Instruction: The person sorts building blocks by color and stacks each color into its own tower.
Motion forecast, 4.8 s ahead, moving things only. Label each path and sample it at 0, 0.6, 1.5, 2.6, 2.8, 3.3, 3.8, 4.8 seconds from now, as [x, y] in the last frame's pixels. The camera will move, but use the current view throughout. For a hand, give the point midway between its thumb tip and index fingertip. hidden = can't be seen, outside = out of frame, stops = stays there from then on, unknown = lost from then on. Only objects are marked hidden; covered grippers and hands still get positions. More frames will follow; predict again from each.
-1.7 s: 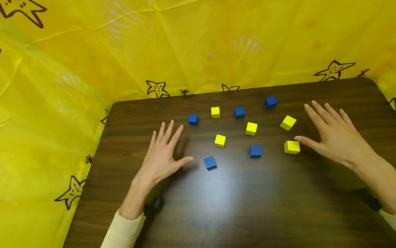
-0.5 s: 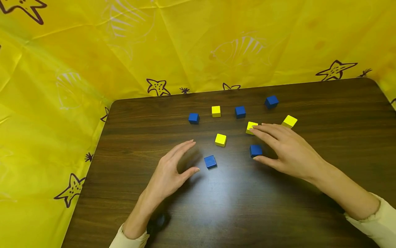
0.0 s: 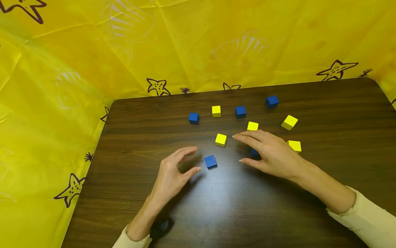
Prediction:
blue cube block: [210, 162] [210, 162] [210, 161] [204, 159] [201, 157] [193, 156] [187, 154] [185, 153]
left hand: [196, 161] [196, 161] [205, 164] [199, 160] [196, 159] [188, 158] [183, 155] [179, 155]
right hand: [236, 151] [224, 156] [214, 159] [206, 160] [203, 158] [195, 158] [189, 155] [186, 155]

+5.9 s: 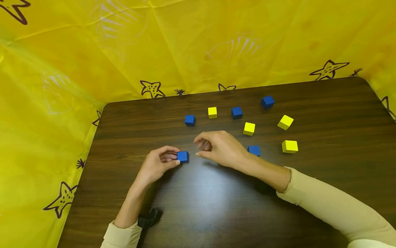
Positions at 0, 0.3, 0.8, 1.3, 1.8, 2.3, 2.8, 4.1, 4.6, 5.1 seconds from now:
right hand: [193, 150] [199, 146] [212, 140] [225, 136] [239, 136] [246, 139] [253, 143] [254, 152] [254, 152] [250, 151]

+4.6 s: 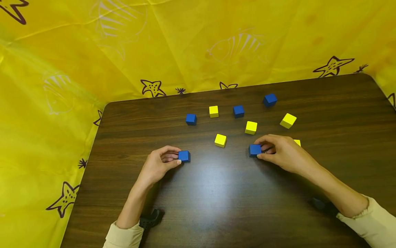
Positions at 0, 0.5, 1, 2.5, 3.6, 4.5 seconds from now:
blue cube block: [255, 150] [252, 150] [244, 150] [213, 157] [198, 157] [194, 156]
right hand: [255, 152] [252, 151] [244, 152] [212, 158] [196, 159] [192, 158]

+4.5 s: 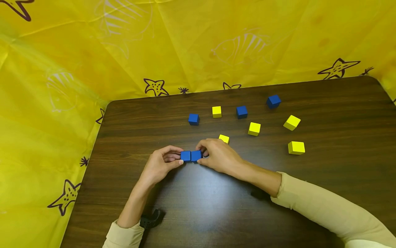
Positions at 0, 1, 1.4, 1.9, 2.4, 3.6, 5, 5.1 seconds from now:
right hand: [195, 158] [194, 157] [194, 153] [200, 145] [214, 135] [255, 104] [277, 93] [277, 94]

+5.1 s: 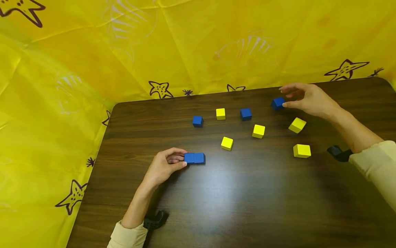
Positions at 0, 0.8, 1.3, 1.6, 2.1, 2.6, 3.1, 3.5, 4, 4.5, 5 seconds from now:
blue cube block: [278, 103] [278, 103] [278, 103] [279, 103] [282, 98] [284, 96] [278, 100] [273, 105] [259, 113] [245, 122] [230, 130]
right hand: [282, 96] [280, 100] [279, 102] [280, 101] [285, 96] [287, 95] [282, 99] [276, 103] [262, 112] [247, 121] [230, 130]

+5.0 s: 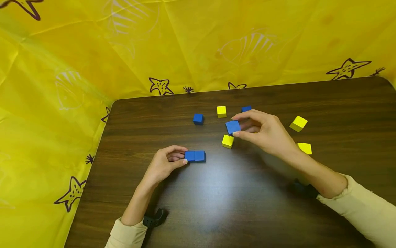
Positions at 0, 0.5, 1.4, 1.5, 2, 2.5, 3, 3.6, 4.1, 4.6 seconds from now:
blue cube block: [233, 128] [223, 133] [203, 144] [200, 144] [194, 148] [190, 151] [188, 152] stops
right hand: [232, 128] [221, 134] [201, 144] [199, 144] [191, 149] [187, 152] [186, 153] [186, 155] [187, 153] [197, 139]

